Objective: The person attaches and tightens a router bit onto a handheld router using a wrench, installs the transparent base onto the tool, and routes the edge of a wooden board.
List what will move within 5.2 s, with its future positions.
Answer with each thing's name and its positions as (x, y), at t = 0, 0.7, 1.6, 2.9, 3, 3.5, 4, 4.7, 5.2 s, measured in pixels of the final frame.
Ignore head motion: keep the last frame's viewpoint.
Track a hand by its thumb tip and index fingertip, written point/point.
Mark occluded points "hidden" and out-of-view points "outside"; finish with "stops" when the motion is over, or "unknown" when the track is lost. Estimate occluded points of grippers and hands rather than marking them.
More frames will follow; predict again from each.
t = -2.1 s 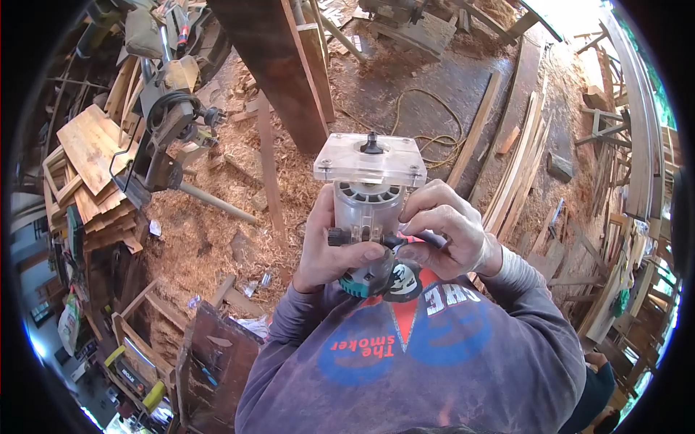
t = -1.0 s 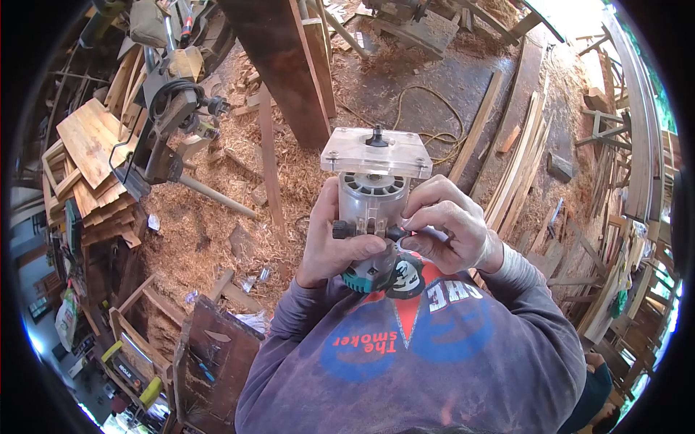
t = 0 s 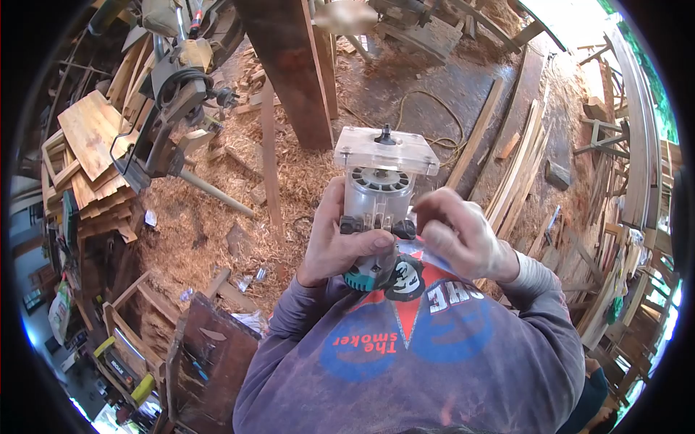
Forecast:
left hand: (392, 238)/(369, 176) (374, 222)/(370, 175) (386, 228)/(373, 175) (389, 226)/(376, 175) (388, 226)/(376, 175) (388, 228)/(374, 179) (382, 237)/(373, 180) (385, 235)/(371, 183) (389, 226)/(374, 178)
right hand: (418, 231)/(420, 219) (408, 234)/(414, 220) (407, 244)/(420, 209) (408, 245)/(423, 206) (408, 245)/(423, 207) (425, 204)/(413, 241) (410, 242)/(412, 220) (409, 244)/(414, 223) (418, 222)/(419, 235)

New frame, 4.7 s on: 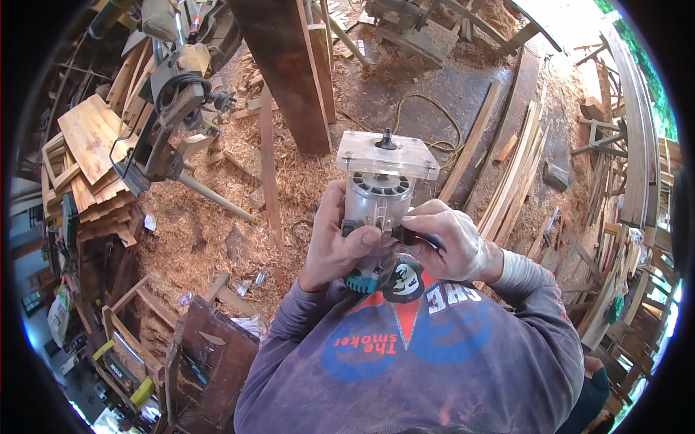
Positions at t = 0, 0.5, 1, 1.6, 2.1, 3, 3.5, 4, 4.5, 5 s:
handheld trim router with transparent base: (379, 209) (379, 204) (378, 206) (377, 211) (368, 211) (377, 208) (366, 207) (337, 204) (311, 205) (299, 249)
left hand: (377, 233)/(365, 183) (381, 225)/(367, 178) (380, 226)/(365, 183) (378, 233)/(363, 187) (372, 228)/(357, 187) (388, 229)/(365, 184) (356, 209)/(355, 177) (325, 192)/(328, 174) (309, 204)/(297, 173) (287, 243)/(293, 229)
right hand: (402, 243)/(406, 221) (411, 221)/(412, 234) (408, 244)/(417, 215) (408, 241)/(411, 241) (401, 252)/(407, 218) (408, 215)/(411, 241) (398, 232)/(406, 210) (369, 206)/(380, 232) (347, 196)/(350, 224) (320, 244)/(310, 234)

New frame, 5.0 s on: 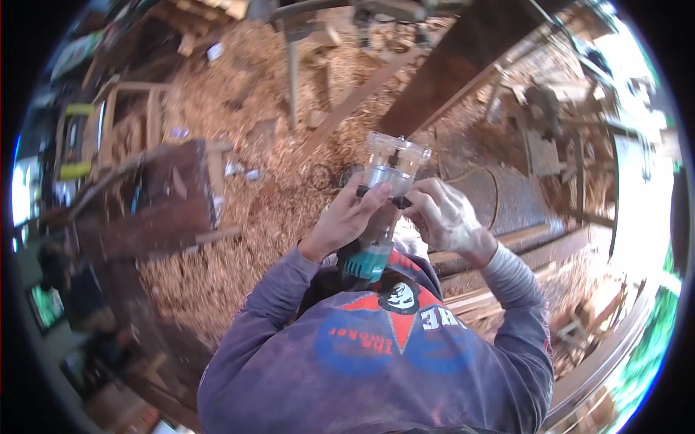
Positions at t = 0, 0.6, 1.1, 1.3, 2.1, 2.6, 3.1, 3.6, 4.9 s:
handheld trim router with transparent base: (384, 201) (214, 181) (122, 181) (108, 171) (132, 13) outside outside hidden hidden
left hand: (384, 189)/(384, 180) (209, 174)/(216, 171) (115, 182)/(129, 169) (105, 171)/(109, 165) (120, 14)/(138, 15) outside outside unknown
right hand: (406, 215)/(414, 203) (218, 158)/(231, 171) (126, 175)/(119, 168) (110, 162)/(113, 158) (136, 5)/(142, 11) outside outside unknown

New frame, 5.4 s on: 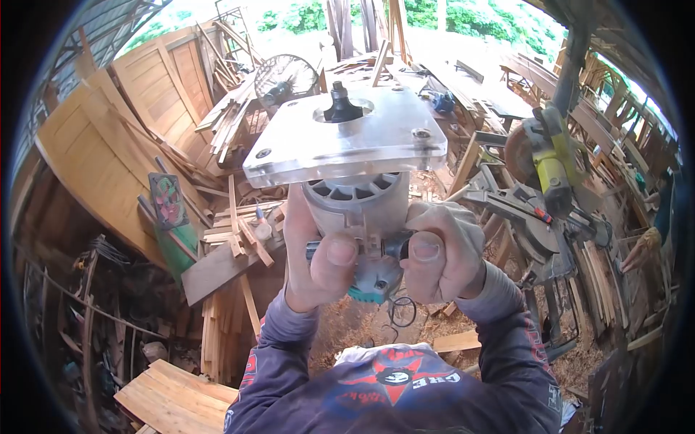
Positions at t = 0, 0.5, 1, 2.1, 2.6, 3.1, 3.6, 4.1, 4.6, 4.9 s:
handheld trim router with transparent base: (357, 206) (312, 158) (360, 93) (359, 70) (359, 66) (358, 68) (348, 77) (328, 85) (332, 88) (335, 88)
left hand: (341, 242)/(333, 153) (296, 165)/(309, 136) (355, 94)/(352, 88) (366, 71)/(360, 59) (364, 65)/(363, 59) (362, 68)/(359, 57) (288, 75)/(290, 72) (259, 102)/(261, 105) (261, 102)/(265, 102) (259, 106)/(260, 107)
right hand: (403, 229)/(410, 239) (347, 189)/(351, 174) (351, 121)/(377, 72) (356, 98)/(365, 67) (357, 77)/(366, 64) (356, 83)/(357, 73) (335, 88)/(335, 85) (316, 89)/(322, 91) (320, 92)/(328, 93) (322, 91)/(330, 94)

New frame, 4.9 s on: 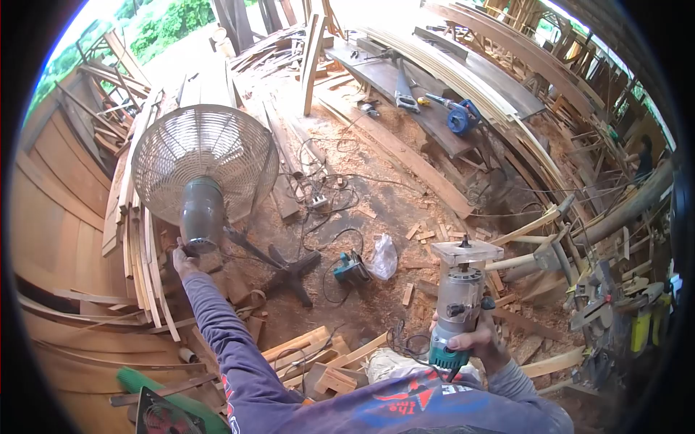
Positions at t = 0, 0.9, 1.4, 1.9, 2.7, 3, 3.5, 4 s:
handheld trim router with transparent base: (458, 298) (580, 311) (589, 291) (581, 293) (555, 270) (554, 267) (551, 267) (538, 269)
left hand: (175, 237)/(178, 238) (595, 346)/(589, 293) (602, 324)/(592, 280) (592, 326)/(587, 272) (566, 303)/(554, 256) (567, 305)/(554, 249) (566, 303)/(545, 250) (554, 309)/(535, 247)
right hand: (453, 346)/(442, 311) (565, 360)/(568, 271) (578, 344)/(585, 254) (568, 348)/(582, 257) (548, 326)/(564, 233) (548, 325)/(556, 231) (541, 326)/(560, 230) (540, 326)/(534, 233)

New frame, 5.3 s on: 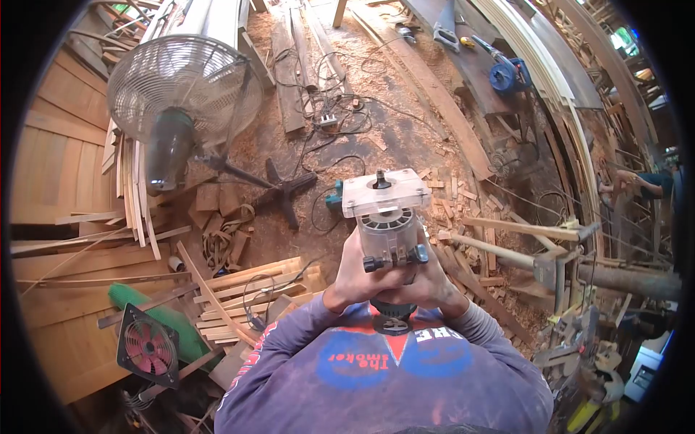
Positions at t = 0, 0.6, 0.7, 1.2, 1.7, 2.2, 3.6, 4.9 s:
handheld trim router with transparent base: (388, 237) (470, 66) (470, 59) (456, 36) outside outside outside outside
left hand: (410, 269)/(397, 218) (488, 73)/(479, 67) (487, 66)/(478, 59) (471, 40)/(464, 37) outside outside unknown
right hand: (383, 294)/(397, 207) (474, 90)/(466, 67) (475, 82)/(467, 60) (461, 52)/(455, 38) (411, 5)/outside outside outside outside

